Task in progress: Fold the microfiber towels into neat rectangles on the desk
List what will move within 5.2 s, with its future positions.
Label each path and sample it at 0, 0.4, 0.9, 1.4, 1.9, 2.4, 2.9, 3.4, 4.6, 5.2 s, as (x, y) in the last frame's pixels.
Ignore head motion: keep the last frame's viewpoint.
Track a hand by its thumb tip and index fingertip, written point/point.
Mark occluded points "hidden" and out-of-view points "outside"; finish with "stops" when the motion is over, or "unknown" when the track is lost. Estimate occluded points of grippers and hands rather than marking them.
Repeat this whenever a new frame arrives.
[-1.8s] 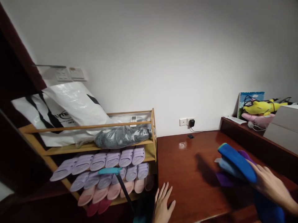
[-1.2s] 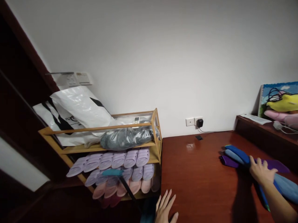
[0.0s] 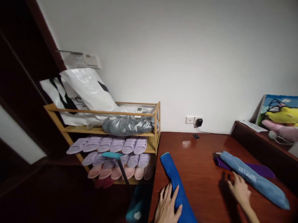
royal blue towel with green trim: (179, 189) (176, 181) (172, 188) (176, 193) (178, 194) (184, 189) (194, 190) (196, 192) (205, 194) (197, 187)
left hand: (179, 205)/(178, 186) (179, 207)/(178, 186) (164, 192)/(165, 182) (173, 200)/(172, 203) (157, 205)/(161, 192) (180, 201)/(177, 184) (181, 200)/(178, 183) (172, 205)/(172, 188) (172, 190)/(169, 175) (168, 193)/(169, 178)
right hand: (226, 177)/(229, 171) (229, 161)/(235, 158) (172, 208)/(172, 191) (181, 190)/(179, 185) (193, 207)/(188, 194) (186, 195)/(187, 183) (200, 191)/(200, 178) (221, 204)/(220, 189) (251, 184)/(250, 179) (231, 167)/(235, 164)

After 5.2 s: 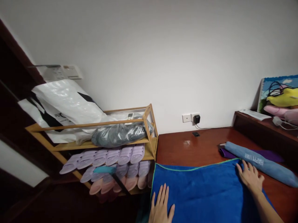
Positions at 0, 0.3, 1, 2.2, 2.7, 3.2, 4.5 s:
royal blue towel with green trim: (203, 194) (200, 189) (206, 198) hidden (209, 200) (207, 202) (208, 197)
right hand: (239, 165)/(243, 161) (234, 155)/(239, 155) (217, 181)/(219, 173) unknown

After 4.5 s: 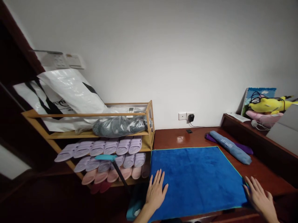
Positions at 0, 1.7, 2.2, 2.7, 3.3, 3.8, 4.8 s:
royal blue towel with green trim: (196, 179) (198, 176) (194, 178) (185, 174) (187, 180) (186, 206) (181, 179)
left hand: (167, 184)/(165, 171) (187, 139)/(185, 141) (160, 139)/(160, 136) (144, 145)/(145, 141) (137, 148)/(138, 149) (115, 171)/(114, 175) (158, 153)/(156, 153)

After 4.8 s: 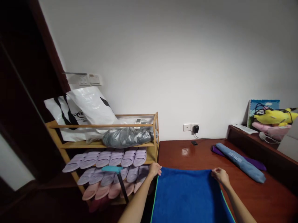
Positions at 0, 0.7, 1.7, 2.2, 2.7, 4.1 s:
royal blue towel with green trim: (189, 197) (187, 198) (190, 193) (191, 194) (190, 185) (182, 158)
left hand: (163, 166)/(162, 165) (169, 174)/(168, 166) (174, 199)/(172, 184) (174, 208)/(171, 190) (174, 203)/(172, 186) (175, 182)/(171, 171)
right hand: (213, 169)/(213, 172) (202, 178)/(204, 170) (202, 200)/(204, 185) (204, 204)/(208, 189) (201, 200)/(205, 186) (192, 179)/(195, 171)

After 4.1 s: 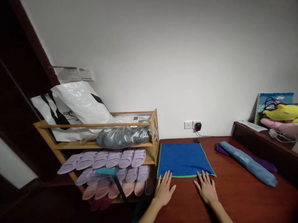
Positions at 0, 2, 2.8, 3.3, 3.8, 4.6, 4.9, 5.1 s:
light blue towel with white lettering: (247, 162) (247, 162) (212, 188) (226, 190) (197, 210) (204, 219) (202, 215) (202, 211)
left hand: (175, 186)/(172, 173) (172, 172)/(172, 164) (195, 201)/(196, 186) (187, 217)/(190, 200) (190, 211)/(190, 196) outside (191, 215)/(193, 196) (196, 216)/(193, 196)
right hand: (194, 182)/(198, 172) (249, 177)/(250, 174) (214, 199)/(212, 192) (236, 193)/(235, 188) (190, 222)/(187, 215) (222, 209)/(222, 207) (195, 221)/(194, 202) (203, 219)/(205, 201)

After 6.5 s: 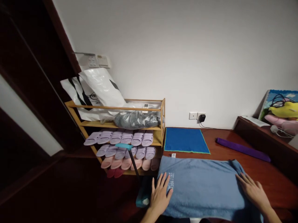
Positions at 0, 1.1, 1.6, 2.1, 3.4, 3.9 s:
left hand: (169, 189)/(170, 175) (172, 176)/(171, 165) (168, 169)/(168, 164) (168, 162)/(168, 157) (184, 170)/(183, 160) (185, 158)/(186, 155)
right hand: (239, 184)/(235, 176) (247, 181)/(242, 174) (251, 177)/(251, 170) (262, 184)/(260, 180) (242, 177)/(241, 170) unknown

